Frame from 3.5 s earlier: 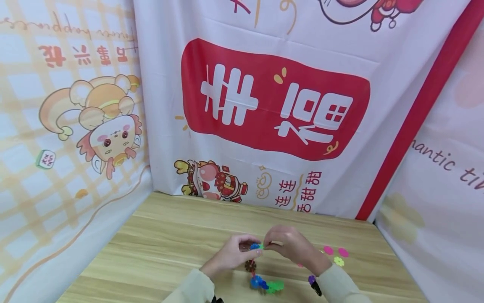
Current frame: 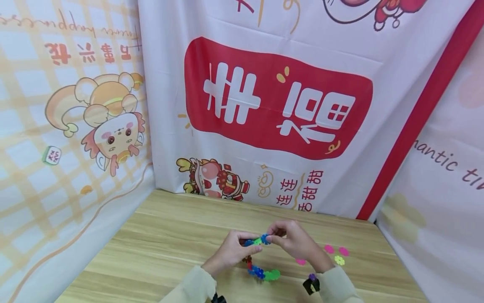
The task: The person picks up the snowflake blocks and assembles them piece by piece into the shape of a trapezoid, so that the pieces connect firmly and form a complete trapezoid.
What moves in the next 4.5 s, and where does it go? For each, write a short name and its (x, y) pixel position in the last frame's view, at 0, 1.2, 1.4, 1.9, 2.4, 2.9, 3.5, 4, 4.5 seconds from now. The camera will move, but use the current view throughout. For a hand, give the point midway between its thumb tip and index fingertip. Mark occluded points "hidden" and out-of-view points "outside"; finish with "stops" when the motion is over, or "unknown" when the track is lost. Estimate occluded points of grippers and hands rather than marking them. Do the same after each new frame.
blue snowflake block: (265, 239) (263, 235) (261, 237) (257, 235) (257, 234) (258, 236) stops
pink snowflake block: (301, 262) (301, 262) (301, 262) (301, 262) (300, 260) (297, 257) (275, 238) (268, 237) (266, 237)
left hand: (260, 241) (258, 236) (257, 236) (253, 234) (252, 234) (253, 235) stops
right hand: (263, 239) (259, 233) (256, 234) (284, 239) (294, 260) (292, 256) (273, 239) (266, 238) (262, 238)

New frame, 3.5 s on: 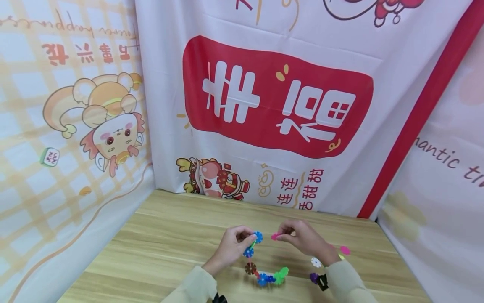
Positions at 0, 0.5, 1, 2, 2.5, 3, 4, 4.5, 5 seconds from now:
pink snowflake block: (275, 237) (268, 237) (267, 237) (261, 241) stops
light green snowflake block: (306, 250) (306, 250) (306, 250) (306, 250) (306, 250) (305, 247) (285, 234) (271, 234) (269, 236)
right hand: (273, 238) (266, 238) (263, 237) (261, 241) (298, 240) (302, 248) (283, 235) (269, 234) (267, 236)

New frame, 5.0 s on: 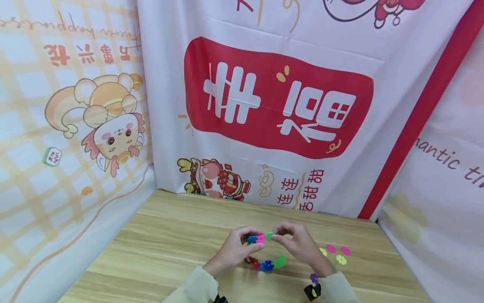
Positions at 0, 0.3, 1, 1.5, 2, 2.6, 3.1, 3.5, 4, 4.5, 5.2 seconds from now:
multicolored snowflake block chain: (250, 260) (249, 261) (251, 261) (252, 262) (251, 261) (261, 267) (255, 265) (254, 264) (255, 267) (253, 272) (252, 275)
pink snowflake block: (261, 239) (259, 240) (256, 236) (257, 236) (256, 235) (258, 246) (252, 245) (251, 244) (251, 245) hidden hidden
light green snowflake block: (269, 236) (268, 237) (265, 234) (263, 231) (262, 230) (264, 237) (260, 237) stops
brown snowflake block: (304, 238) (304, 238) (304, 238) (304, 238) (304, 238) (304, 238) (304, 238) (303, 238) (303, 239) (292, 237) (271, 235)
right hand: (268, 236) (265, 237) (262, 234) (262, 231) (260, 232) (260, 237) (288, 229) (299, 236) (297, 239) (289, 237) (268, 236)

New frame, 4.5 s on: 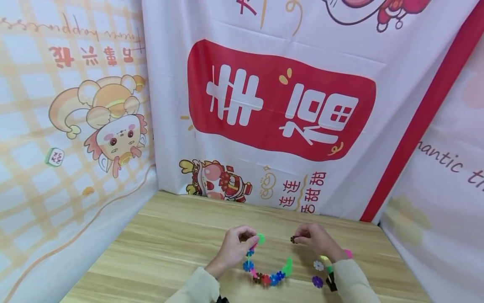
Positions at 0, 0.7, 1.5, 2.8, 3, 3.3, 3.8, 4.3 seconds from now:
brown snowflake block: (293, 239) (272, 237) (266, 240) stops
white snowflake block: (318, 265) (318, 265) (318, 265) (318, 265) (318, 265) (317, 264) (313, 257) (289, 238)
right hand: (291, 239) (270, 238) (261, 241) (284, 241) (304, 254) (312, 264) (309, 256) (286, 240)

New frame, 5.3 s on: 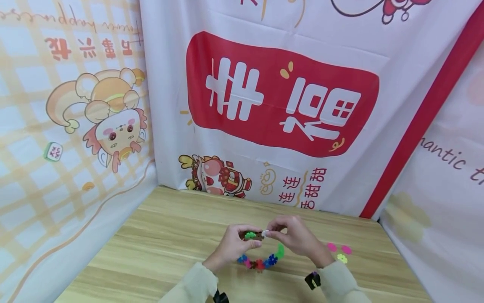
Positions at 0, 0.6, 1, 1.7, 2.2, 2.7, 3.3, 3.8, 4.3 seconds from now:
multicolored snowflake block chain: (248, 263) (247, 263) (246, 261) (252, 265) (261, 269) (256, 266) (257, 266) (256, 267) (251, 280)
purple snowflake block: (316, 277) (316, 277) (316, 277) (316, 277) (316, 277) (316, 277) (315, 276) (304, 253) (277, 233)
right hand: (262, 234) (261, 234) (260, 232) (262, 231) (260, 234) (286, 238) (309, 276) (301, 252) (276, 233)

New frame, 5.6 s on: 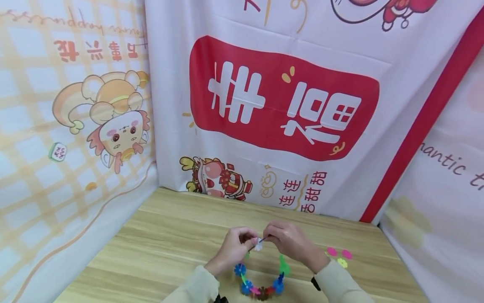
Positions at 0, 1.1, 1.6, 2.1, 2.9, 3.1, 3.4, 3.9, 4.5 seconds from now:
dark green snowflake block: (331, 271) (331, 271) (330, 272) (297, 243) (274, 244) (270, 242) (268, 239) stops
left hand: (256, 237) (265, 246) (266, 248) (266, 248) (265, 246) (264, 245) (263, 244) (261, 238) (259, 236)
right hand: (260, 239) (324, 266) (325, 269) (294, 241) (270, 242) (267, 239) (265, 239) (267, 235) (317, 247)

